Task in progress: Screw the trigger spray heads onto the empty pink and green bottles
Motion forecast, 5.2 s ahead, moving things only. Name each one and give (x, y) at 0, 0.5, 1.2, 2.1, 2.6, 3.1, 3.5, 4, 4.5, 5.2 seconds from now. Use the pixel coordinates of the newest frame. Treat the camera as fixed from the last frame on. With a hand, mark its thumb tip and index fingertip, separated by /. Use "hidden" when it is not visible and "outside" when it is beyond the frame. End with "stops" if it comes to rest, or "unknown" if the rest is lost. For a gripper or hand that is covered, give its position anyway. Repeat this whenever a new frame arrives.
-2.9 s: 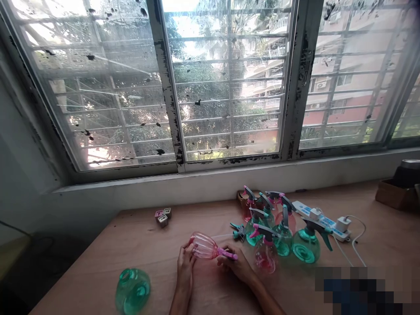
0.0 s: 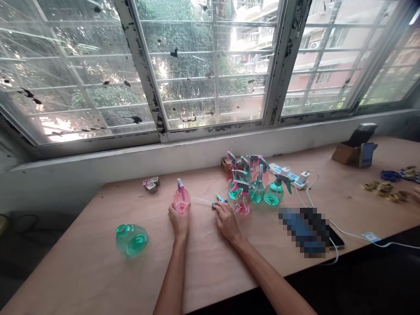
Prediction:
pink spray bottle: (182, 200) (186, 199) (214, 192) stops
green plastic bottle: (131, 240) (131, 240) (131, 240) (124, 226) (164, 202) (178, 204) (188, 205) (191, 200) stops
green and grey trigger spray head: (220, 203) (222, 218) (229, 241) (203, 211) (209, 206) (206, 209) stops
left hand: (188, 204)/(174, 202) (191, 204)/(180, 201) (194, 205)/(187, 200) (142, 223)/(114, 232) (165, 209)/(154, 197) (175, 211)/(170, 195) (179, 211)/(176, 197) (188, 207)/(181, 197) (194, 208)/(185, 199) (193, 207)/(183, 201)
right hand: (217, 214)/(211, 206) (221, 229)/(219, 213) (232, 250)/(225, 235) (198, 212)/(202, 215) (206, 204)/(207, 205) (203, 207)/(205, 207) (203, 207)/(205, 207) (204, 207)/(205, 203) (204, 207)/(206, 206) (203, 209)/(206, 209)

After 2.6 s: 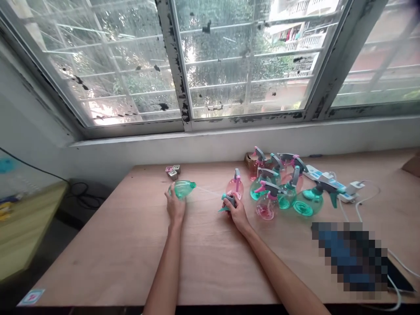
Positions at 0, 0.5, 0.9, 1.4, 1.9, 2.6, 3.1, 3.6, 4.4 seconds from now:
green plastic bottle: (183, 189) (196, 193) (205, 196) (209, 191) stops
left hand: (184, 196)/(174, 183) (192, 200)/(189, 184) (197, 201)/(195, 186) (206, 199)/(199, 187) (212, 201)/(203, 190) (211, 200)/(201, 191) (209, 198)/(201, 191) (211, 200)/(204, 191) (211, 200)/(204, 191)

